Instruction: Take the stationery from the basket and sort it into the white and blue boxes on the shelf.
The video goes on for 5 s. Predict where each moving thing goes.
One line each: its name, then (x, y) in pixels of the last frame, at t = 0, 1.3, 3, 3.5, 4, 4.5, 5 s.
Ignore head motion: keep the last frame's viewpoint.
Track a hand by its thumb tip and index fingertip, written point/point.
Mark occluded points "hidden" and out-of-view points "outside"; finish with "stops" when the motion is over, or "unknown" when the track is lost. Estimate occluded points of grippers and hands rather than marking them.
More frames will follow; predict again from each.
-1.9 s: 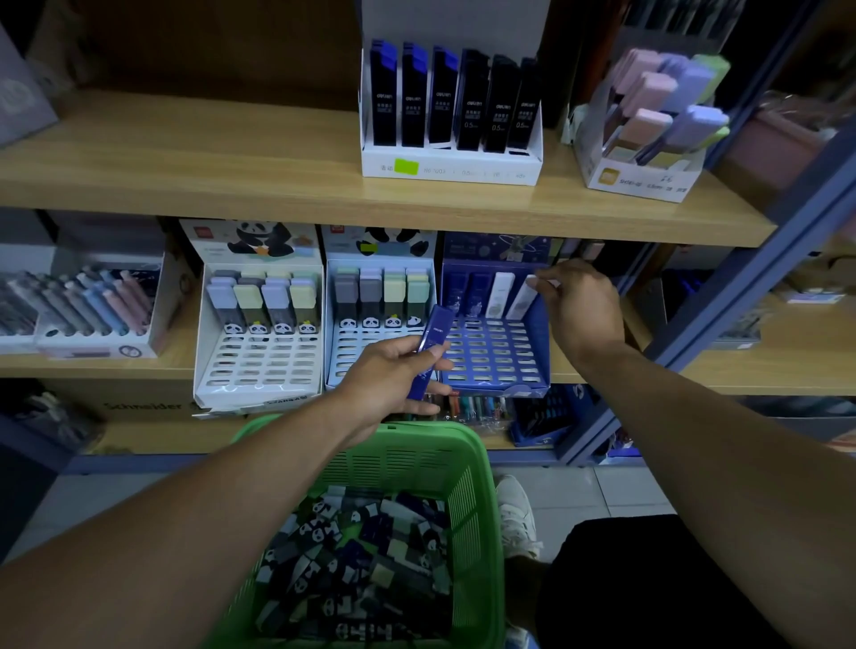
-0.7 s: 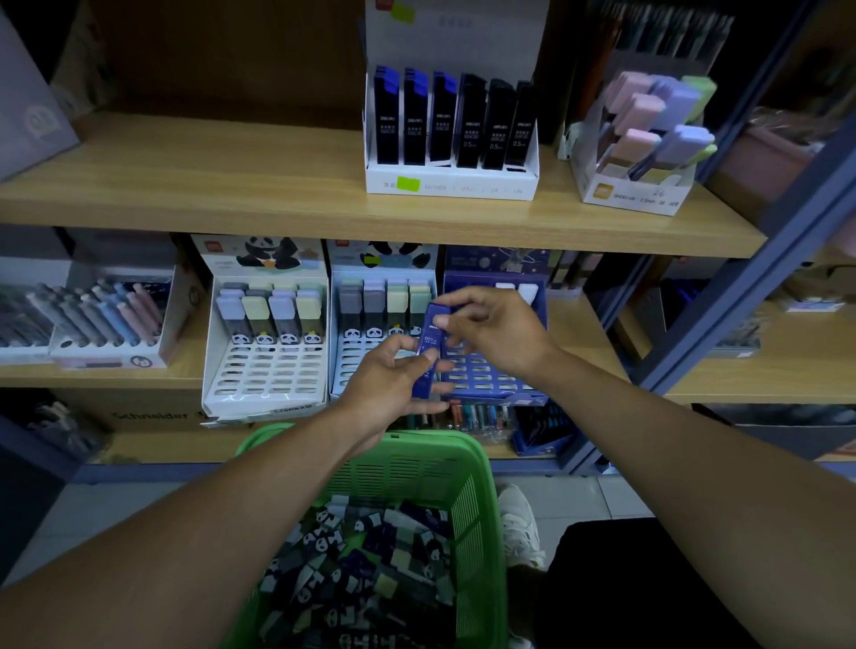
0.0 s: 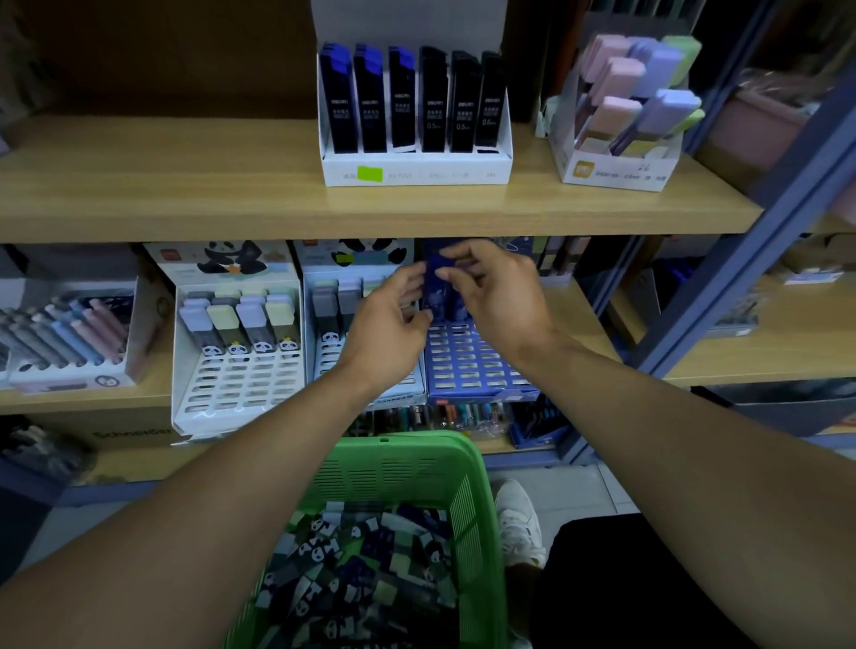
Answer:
dark blue lead refill case: (439, 285) (441, 309) stops
yellow-capped panda lead case: hidden hidden hidden hidden hidden (341, 534) (318, 481)
left hand: (422, 309)/(423, 264) (415, 334)/(431, 268) (329, 648)/(334, 620) (339, 631)/(340, 604) (333, 631)/(340, 605) (368, 594)/(379, 579) (353, 493)/(369, 488)
right hand: (448, 267)/(445, 252) (457, 291)/(448, 289) unknown

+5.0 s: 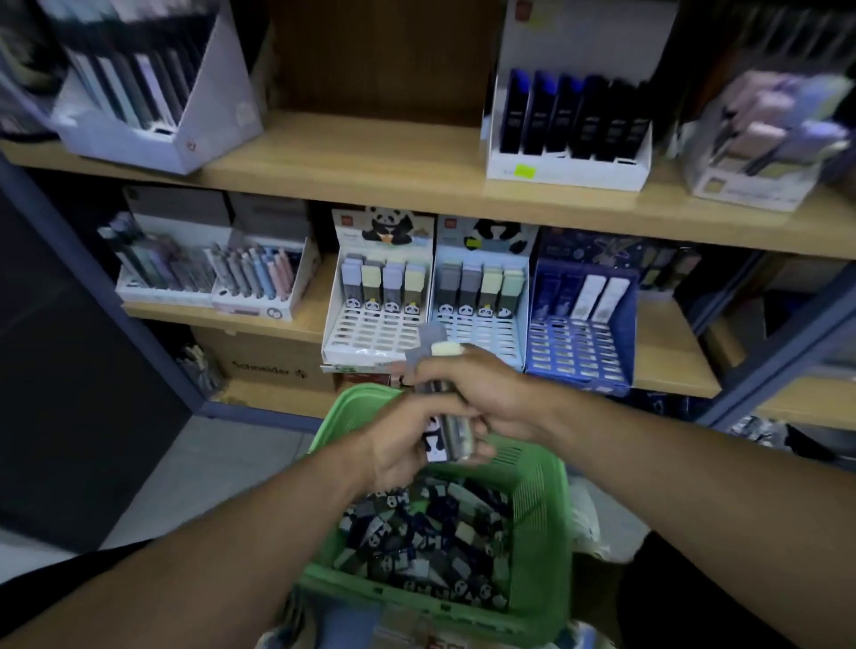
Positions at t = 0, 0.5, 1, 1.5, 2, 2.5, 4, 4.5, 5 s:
yellow-capped panda lead case: (452, 399) (434, 348) (429, 335) (427, 346) (395, 317) (362, 283) (347, 289) stops
yellow-capped panda lead case: hidden hidden (402, 321) (394, 322) (335, 325) (315, 322) (305, 319) (334, 320) (366, 289)
left hand: (477, 415)/(487, 417) (453, 347)/(460, 348) (436, 331)/(447, 338) (427, 341)/(438, 345) (365, 334)/(372, 336) (343, 332)/(347, 335) (335, 329)/(339, 335) (359, 345)/(360, 335) (365, 346)/(364, 344)
right hand: (407, 381)/(408, 391) (413, 312)/(428, 335) (412, 302)/(424, 322) (429, 308)/(421, 308) (412, 282)/(410, 295) (363, 272)/(365, 264) (363, 268)/(349, 261) (330, 312)/(336, 308) (385, 265)/(384, 266)

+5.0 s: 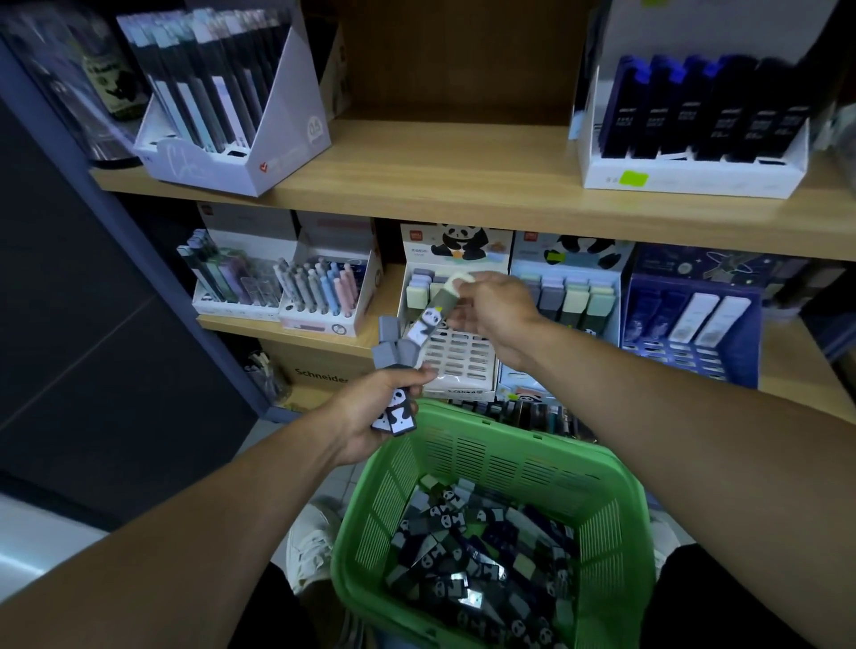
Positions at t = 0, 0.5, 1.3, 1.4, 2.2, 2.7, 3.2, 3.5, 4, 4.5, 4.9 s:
grey panda lead case: hidden (384, 389) (396, 381) (397, 379) (439, 371) (473, 315) (460, 312) stops
grey panda lead case: hidden hidden (378, 377) (377, 377) (415, 369) (433, 379) (418, 375) (415, 377) (428, 365) (500, 307) (486, 312)
white lead refill case: hidden hidden hidden hidden hidden (418, 375) (403, 379) (400, 381) (410, 372) (429, 379) (438, 373)
grey panda lead case: hidden (362, 351) (356, 358) (356, 356) (388, 350) (396, 348) (385, 347) (383, 348) (390, 343) (407, 350) (412, 353)
left hand: (437, 377)/(435, 372) (411, 358)/(409, 369) (403, 348)/(415, 369) (402, 344)/(415, 365) (437, 359)/(444, 357) (429, 362)/(452, 372) (415, 348)/(435, 359) (417, 358)/(435, 364) (430, 353)/(444, 355) stops
right hand: (458, 285)/(455, 285) (446, 290)/(444, 282) (445, 289)/(434, 282) (448, 291)/(433, 285) (435, 350)/(438, 346) (483, 296)/(480, 288) (470, 294)/(465, 291) (472, 285)/(461, 283) (435, 319)/(438, 323) (513, 288)/(514, 281) (492, 298)/(489, 294)

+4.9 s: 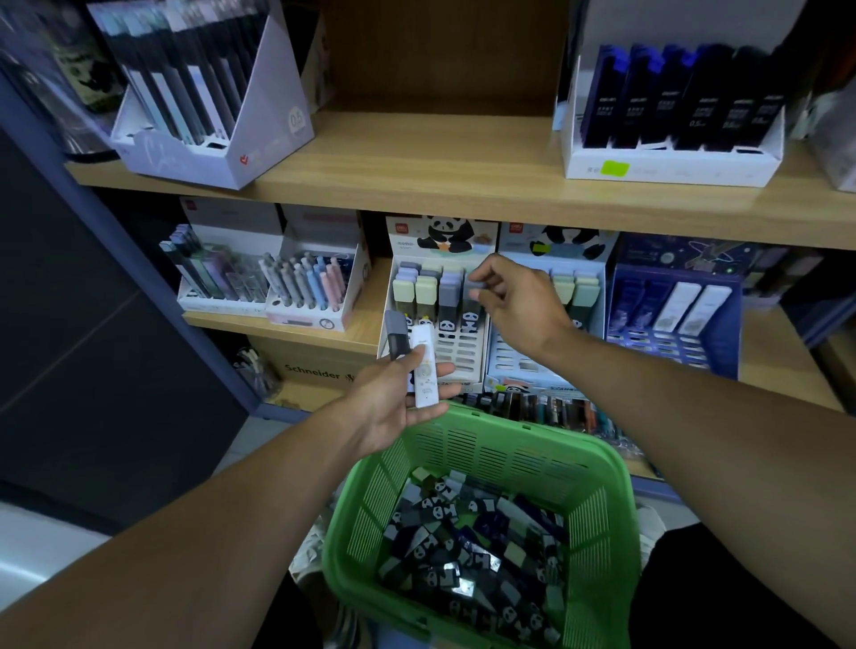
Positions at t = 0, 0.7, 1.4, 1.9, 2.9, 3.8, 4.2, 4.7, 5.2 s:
white lead refill case: (424, 365) (429, 358) (606, 324) (700, 314) (681, 314) stops
grey panda lead case: (399, 345) (404, 341) (521, 357) (561, 374) (568, 372) (542, 303) (511, 301) (517, 299) (512, 307)
left hand: (420, 348)/(432, 353) (427, 347)/(439, 354) (539, 367)/(550, 367) (572, 354)/(591, 369) (582, 358)/(601, 363) (539, 321)/(543, 307) (477, 309)/(496, 280) (475, 325)/(506, 272) (475, 330)/(501, 277)
right hand: (478, 290)/(475, 286) (485, 285)/(471, 292) (613, 291)/(613, 291) (707, 310)/(704, 306) (700, 293)/(694, 285) (550, 298)/(551, 293) (517, 293)/(515, 288) stops

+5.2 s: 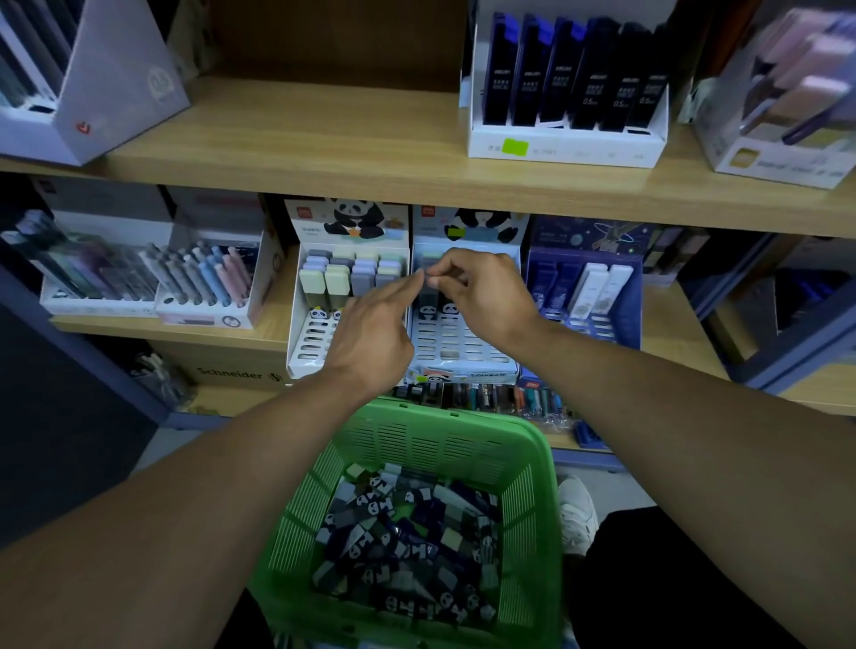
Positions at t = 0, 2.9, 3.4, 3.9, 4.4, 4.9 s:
grey panda lead case: hidden hidden (388, 496) (397, 488) (408, 384) (454, 298)
bunch of panda lead cases: hidden hidden (401, 545) (398, 462) (376, 381) (380, 360)
left hand: (390, 321)/(414, 263) (407, 595)/(398, 575) (386, 475)/(413, 502) (386, 404)/(451, 406) (437, 313)/(445, 358) (427, 338)/(416, 349)
right hand: (436, 278)/(431, 278) (448, 571)/(460, 537) (388, 526)/(381, 530) (379, 444)/(398, 447) (382, 330)/(372, 369) (457, 262)/(429, 288)

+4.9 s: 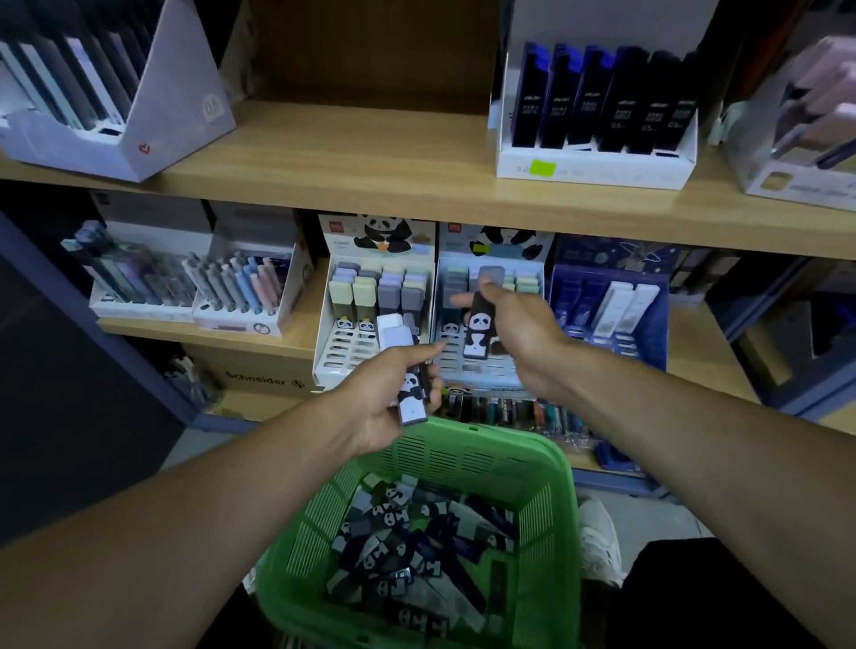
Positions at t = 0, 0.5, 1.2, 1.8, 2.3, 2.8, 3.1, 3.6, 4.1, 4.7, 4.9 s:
grey panda lead case: hidden hidden hidden hidden (434, 357) (442, 361) (445, 368) (458, 357) (504, 306) stops
bunch of panda lead cases: (404, 371) (416, 369) (417, 369) (419, 365) (417, 369) (422, 369) (425, 371) (432, 377) (431, 366) (443, 366) (448, 361)
left hand: (451, 351)/(440, 361) (454, 354)/(448, 360) (456, 345)/(446, 363) (449, 328)/(448, 358) (422, 304)/(457, 358) (439, 303)/(461, 367) (454, 328)/(464, 363) (464, 345)/(467, 370) (445, 338)/(456, 358) (466, 344)/(471, 362) (464, 347)/(478, 362)
right hand: (482, 277)/(453, 302) (485, 303)/(487, 279) (484, 290)/(476, 283) (461, 282)/(466, 286) (415, 366)/(424, 307) (424, 362)/(429, 310) (446, 354)/(442, 324) (460, 329)/(467, 310) (508, 295)/(509, 284) stops

